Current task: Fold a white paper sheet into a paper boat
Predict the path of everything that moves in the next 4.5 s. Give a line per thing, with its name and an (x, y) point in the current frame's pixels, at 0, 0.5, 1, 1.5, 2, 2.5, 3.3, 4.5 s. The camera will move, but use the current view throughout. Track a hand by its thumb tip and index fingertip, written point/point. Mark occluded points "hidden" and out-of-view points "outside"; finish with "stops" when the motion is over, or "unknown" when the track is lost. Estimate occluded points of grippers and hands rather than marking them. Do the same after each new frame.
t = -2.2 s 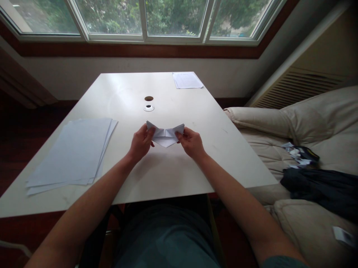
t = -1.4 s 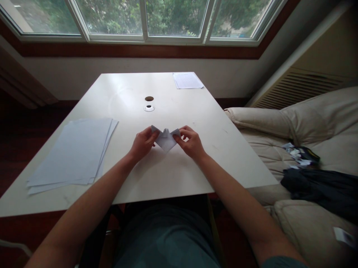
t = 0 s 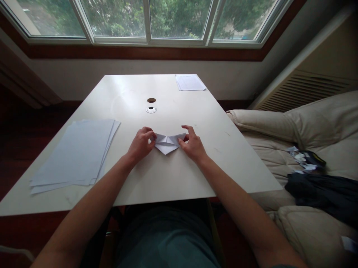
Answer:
left hand: (154, 141)/(157, 139) (153, 137)/(155, 132) (162, 146)/(161, 146) (162, 148)/(163, 147) (160, 144)/(161, 144) (161, 157)/(165, 148) (161, 144)/(160, 147) (163, 149)/(162, 145)
right hand: (180, 140)/(182, 127) (180, 140)/(181, 131) (174, 146)/(174, 146) (172, 149)/(171, 149) (170, 144)/(169, 142) (175, 149)/(167, 145) (170, 147)/(167, 146) (169, 149)/(167, 144)

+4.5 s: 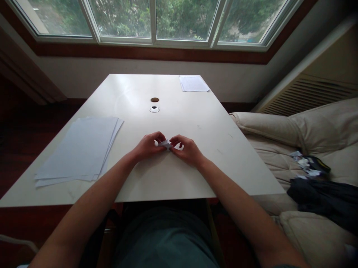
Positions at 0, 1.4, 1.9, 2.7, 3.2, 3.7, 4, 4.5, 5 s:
folded white paper: (167, 144) (169, 135) (169, 138) (168, 140) (166, 143) (167, 140) (167, 133) (169, 135) (168, 136)
left hand: (166, 148)/(165, 144) (152, 127)/(149, 126) (153, 129)/(151, 129) (152, 132)/(151, 129) (150, 139)/(154, 139) (152, 139)/(156, 138) (151, 133)/(154, 132) (157, 140)/(157, 135) (153, 139)/(155, 135)
right hand: (172, 148)/(170, 143) (187, 130)/(189, 129) (188, 133)/(188, 130) (188, 136)/(188, 132) (186, 142)/(179, 142) (185, 144)/(179, 139) (185, 142)/(180, 138) (183, 138)/(182, 134) (182, 140)/(179, 132)

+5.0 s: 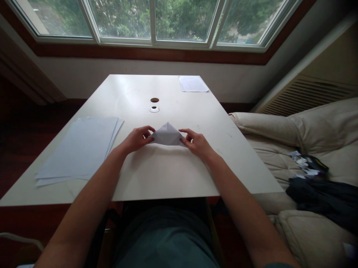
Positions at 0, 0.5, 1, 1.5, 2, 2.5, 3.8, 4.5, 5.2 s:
folded white paper: (168, 136) (168, 138) (168, 137) (170, 137) (170, 137) (169, 137) (169, 138) (175, 133) (174, 134)
left hand: (153, 139)/(155, 134) (153, 142)/(161, 136) (153, 141)/(163, 134) (156, 142)/(165, 135) (157, 143)/(163, 134) (156, 142)/(155, 130) (164, 144)/(165, 143) (161, 139)/(165, 137) (168, 139)/(170, 134)
right hand: (182, 140)/(179, 132) (182, 142)/(177, 135) (181, 142)/(178, 137) (180, 138)/(181, 141) (180, 136)/(182, 140) (181, 140)/(182, 134) (176, 145)/(175, 142) (183, 136)/(184, 125) (173, 137)/(181, 118)

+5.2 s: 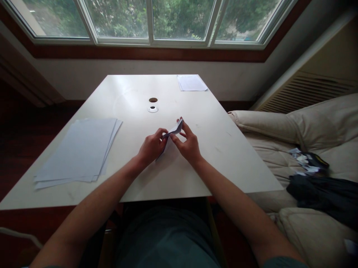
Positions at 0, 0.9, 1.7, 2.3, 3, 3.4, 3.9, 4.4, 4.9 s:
folded white paper: (172, 134) (170, 141) (170, 142) (173, 139) (172, 141) (169, 142) (166, 144) (164, 144) (166, 139)
left hand: (166, 139)/(168, 134) (161, 135)/(164, 133) (162, 138)/(165, 134) (160, 138)/(164, 133) (157, 136)/(163, 133) (155, 136)/(161, 133) (157, 138)/(163, 135) (161, 141)/(161, 133) (161, 136)/(158, 129)
right hand: (171, 136)/(179, 118) (181, 135)/(176, 124) (174, 137)/(174, 128) (184, 137)/(178, 123) (185, 138)/(175, 135) (183, 141)/(173, 134) (179, 150)/(169, 146) (172, 148)/(170, 148) (173, 141)/(176, 131)

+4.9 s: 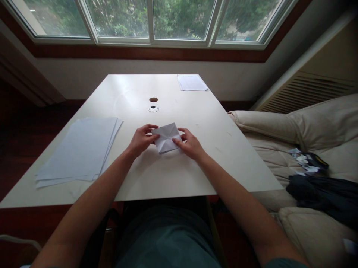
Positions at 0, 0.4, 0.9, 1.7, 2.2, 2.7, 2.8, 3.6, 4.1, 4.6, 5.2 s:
folded white paper: (167, 138) (168, 139) (167, 138) (168, 143) (169, 144) (168, 144) (169, 145) (167, 145) (167, 145) (165, 145) (164, 147)
left hand: (162, 136)/(159, 129) (163, 137)/(160, 135) (164, 138)/(159, 137) (160, 144)/(164, 140) (163, 148)/(166, 146) (161, 141)/(162, 140) (162, 143)/(162, 142) (162, 139)/(161, 136) (161, 138)/(163, 139) (155, 139)/(157, 139) (158, 142)/(158, 141)
right hand: (174, 140)/(177, 130) (174, 139)/(177, 128) (177, 137)/(181, 129) (180, 143)/(174, 143) (179, 149)/(173, 144) (177, 141)/(174, 140) (177, 141)/(174, 138) (176, 140)/(173, 137) (175, 141)/(170, 140) (173, 146)/(169, 142) (174, 146)/(163, 142)

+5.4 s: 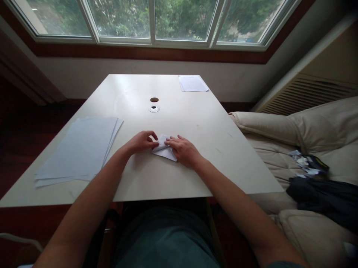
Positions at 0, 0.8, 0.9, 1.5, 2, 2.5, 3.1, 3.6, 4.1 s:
folded white paper: (164, 147) (166, 148) (166, 148) (169, 145) (170, 144) (169, 145) (168, 139) (168, 141) (167, 143)
left hand: (160, 145)/(157, 143) (161, 145)/(165, 144) (161, 145)/(165, 143) (163, 145)/(166, 140) (162, 144)/(166, 139) (163, 142)/(166, 139) (159, 137)/(161, 134) (159, 144)/(162, 146) (157, 149)/(164, 148)
right hand: (173, 148)/(164, 144) (174, 149)/(166, 143) (174, 148)/(167, 143) (175, 144)/(172, 134) (178, 141)/(176, 136) (178, 143)/(178, 129) (179, 138)/(175, 135) (180, 144)/(174, 146) (177, 143)/(174, 141)

